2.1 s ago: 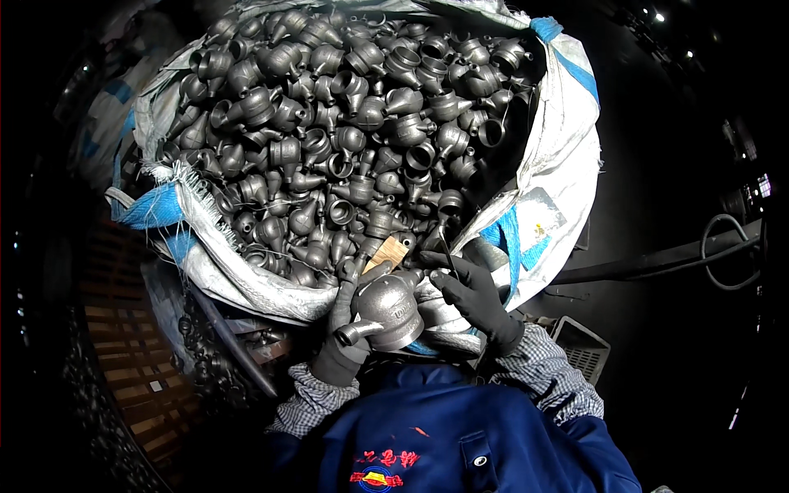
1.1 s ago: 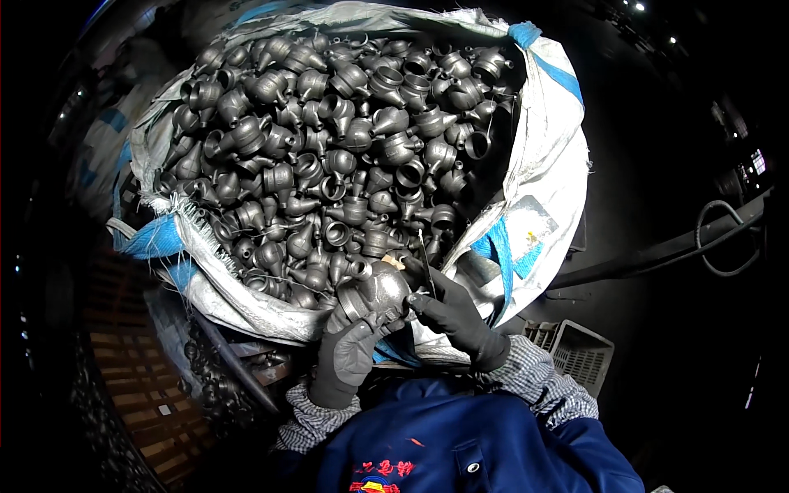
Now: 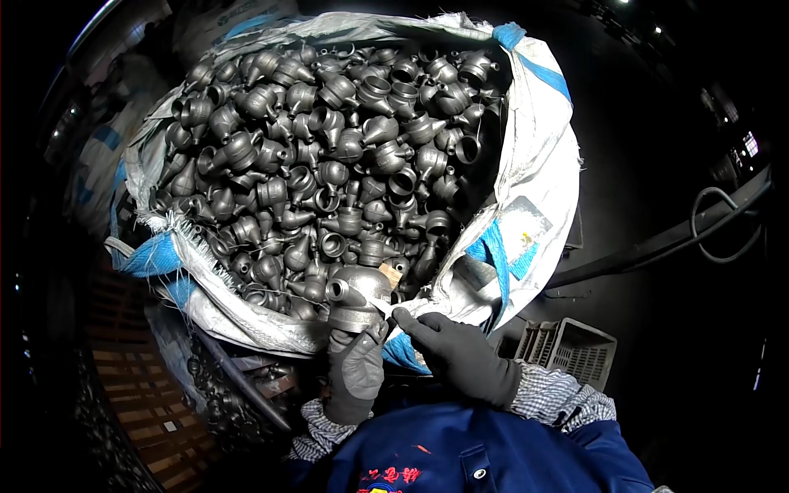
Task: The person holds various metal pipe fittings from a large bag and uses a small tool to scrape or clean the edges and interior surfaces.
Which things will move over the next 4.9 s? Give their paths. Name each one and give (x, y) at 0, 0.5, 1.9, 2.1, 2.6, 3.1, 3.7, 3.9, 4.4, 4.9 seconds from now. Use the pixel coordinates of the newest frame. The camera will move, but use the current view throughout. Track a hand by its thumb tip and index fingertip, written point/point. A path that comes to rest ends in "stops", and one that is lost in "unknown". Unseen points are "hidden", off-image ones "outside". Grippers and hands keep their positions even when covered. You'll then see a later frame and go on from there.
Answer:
gray metal pipe fitting: (359, 296) (364, 301) (379, 312) stops
thin metal scraper tool: (390, 311) (411, 317) (420, 318) (421, 320) (418, 318) (413, 319) (412, 320) (411, 315) (419, 319) (423, 326)
left hand: (372, 335)/(358, 306) (352, 326)/(356, 295) (350, 322)/(376, 300) (350, 323)/(369, 299) (358, 325)/(365, 305) (359, 327)/(362, 304) (363, 332)/(365, 309) (365, 335)/(369, 311) (353, 325)/(364, 301) (350, 322)/(368, 298)
right hand: (429, 353)/(398, 311) (440, 345)/(421, 317) (452, 343)/(435, 311) (449, 347)/(433, 317) (444, 349)/(427, 316) (441, 348)/(423, 315) (445, 352)/(424, 315) (446, 348)/(423, 313) (448, 344)/(430, 316) (446, 347)/(430, 323)

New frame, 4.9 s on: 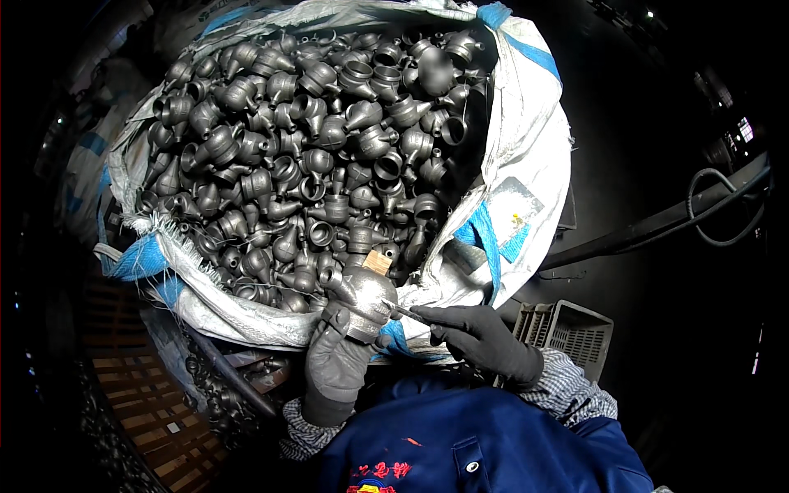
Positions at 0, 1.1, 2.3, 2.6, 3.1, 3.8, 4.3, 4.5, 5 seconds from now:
thin metal scraper tool: (411, 314) (394, 306) (424, 284) (423, 288) (391, 260) (409, 274) (408, 270) (410, 269) (401, 287)
left hand: (334, 314)/(353, 288) (342, 321)/(342, 296) (362, 330)/(358, 313) (361, 323)/(355, 306) (385, 325)/(373, 302) (378, 328)/(368, 304) (387, 331)/(374, 298) (387, 330)/(375, 302) (373, 329)/(361, 295)
right hand: (435, 336)/(417, 312) (425, 340)/(403, 309) (435, 318)/(424, 289) (433, 315)/(421, 290) (388, 292)/(394, 259) (396, 309)/(397, 267) (395, 287)/(398, 269) (393, 281)/(398, 269) (394, 311)/(389, 269)

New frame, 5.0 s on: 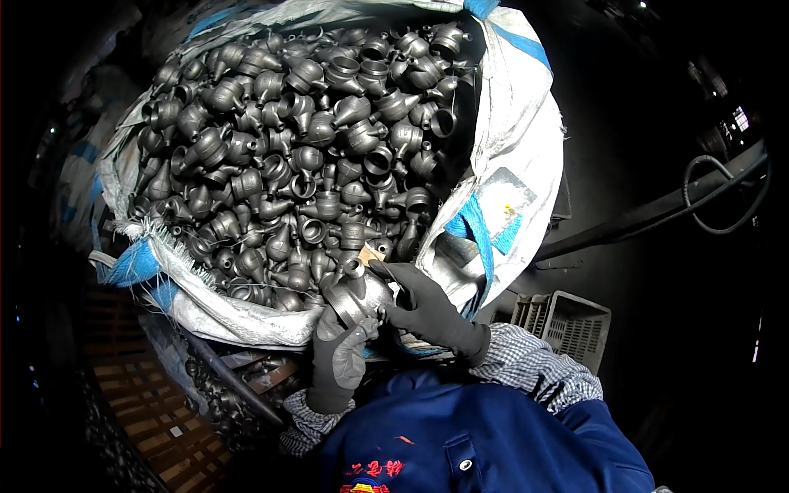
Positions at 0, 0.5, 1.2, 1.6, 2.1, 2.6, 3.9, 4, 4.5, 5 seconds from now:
gray metal pipe fitting: (360, 295) (357, 292) (354, 290) (352, 291) (356, 293) (371, 309) (374, 292) (365, 290) (333, 305) (338, 310)
thin metal scraper tool: (391, 282) (392, 309) (407, 306) (427, 302) (443, 274) (441, 266) (444, 246) (440, 249) (386, 279) (368, 302)
left hand: (365, 325)/(352, 292) (358, 327)/(352, 291) (354, 325)/(344, 285) (355, 328)/(348, 291) (350, 333)/(347, 291) (367, 338)/(368, 312) (324, 324)/(336, 288) (327, 325)/(349, 284) (278, 301)/(314, 272) (290, 303)/(320, 278)
right hand: (385, 307)/(378, 264) (397, 322)/(382, 287) (407, 324)/(389, 287) (417, 321)/(401, 295) (428, 302)/(422, 277) (423, 297)/(419, 264) (417, 269)/(406, 265) (412, 268)/(400, 274) (413, 310)/(396, 271) (408, 330)/(381, 297)

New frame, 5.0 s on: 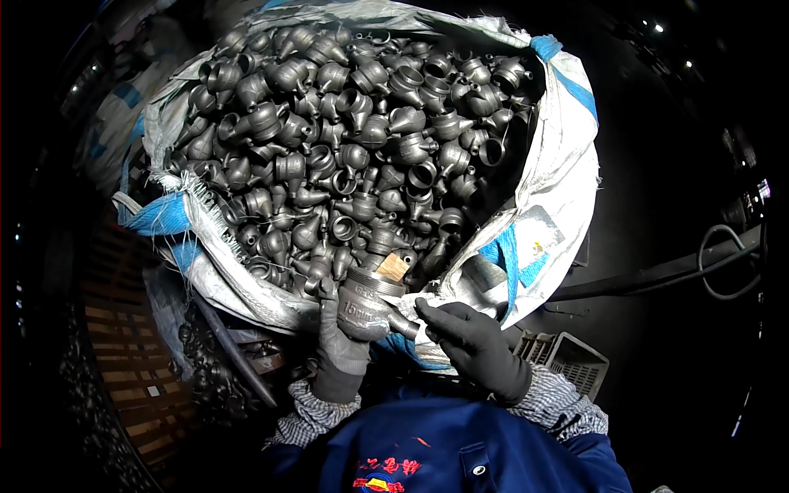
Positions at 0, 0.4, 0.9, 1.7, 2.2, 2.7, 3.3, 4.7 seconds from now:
gray metal pipe fitting: (369, 307) (371, 307) (374, 308) (375, 307) (376, 307) (377, 307) (388, 313) (394, 311)
thin metal scraper tool: (406, 304) (407, 305) (409, 308) (415, 305) (412, 307) (415, 309) (426, 289) (435, 274)
right hand: (436, 338)/(421, 301) (438, 338)/(421, 304) (443, 339)/(425, 305) (444, 338)/(431, 306) (443, 339)/(428, 308) (445, 339)/(429, 310) (412, 315)/(406, 291) (420, 299)/(419, 274)

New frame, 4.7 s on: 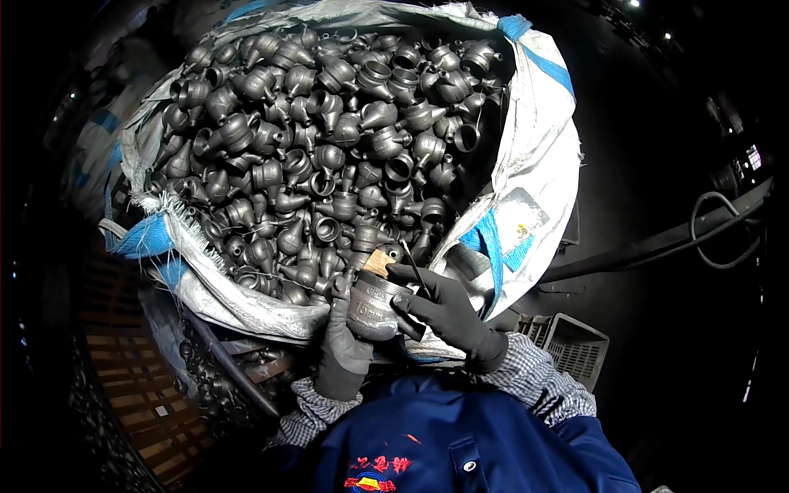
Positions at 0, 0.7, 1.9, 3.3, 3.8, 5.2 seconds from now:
gray metal pipe fitting: (377, 308) (385, 283) (379, 305) (366, 290) (366, 289) (186, 361)
thin metal scraper tool: (414, 267) (444, 269) (411, 308) (430, 292) (405, 278) (426, 280)
left hand: (335, 288)/(355, 276) (335, 288)/(339, 264) (351, 305)/(358, 284) (307, 293)/(342, 268) (336, 301)/(352, 280) (209, 368)/(209, 349)
right hand: (401, 294)/(398, 268) (425, 291)/(411, 288) (408, 321)/(391, 290) (412, 310)/(405, 276) (390, 310)/(399, 252) (427, 288)/(421, 273)

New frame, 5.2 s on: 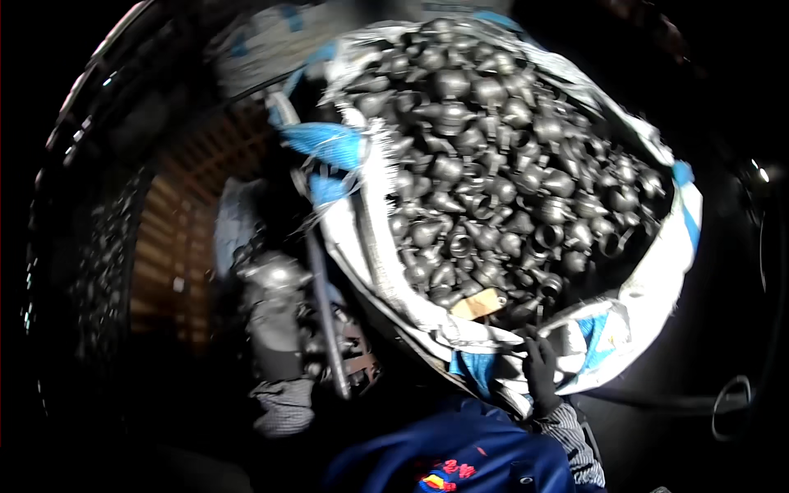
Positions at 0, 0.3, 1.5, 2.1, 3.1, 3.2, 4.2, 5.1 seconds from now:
gray metal pipe fitting: hidden hidden hidden (511, 291) (495, 325) (493, 323) (521, 326) (513, 312)
thin metal scraper tool: (535, 335) (523, 330) (519, 346) (559, 291) (570, 303) (566, 307) hidden (547, 327)
left hand: (295, 295)/(307, 278) (218, 303)/(227, 294) (442, 302)/(442, 295) (464, 293)/(465, 274) (487, 287)/(516, 300) (483, 286)/(513, 297) (509, 305)/(512, 292) (494, 338)/(504, 313)
right hand: (534, 342)/(533, 328) (517, 351)/(517, 337) (517, 359)/(510, 348) (548, 303)/(532, 309) (547, 316)/(545, 299) (545, 322)/(540, 308) (540, 341)/(523, 314) (549, 353)/(550, 326)

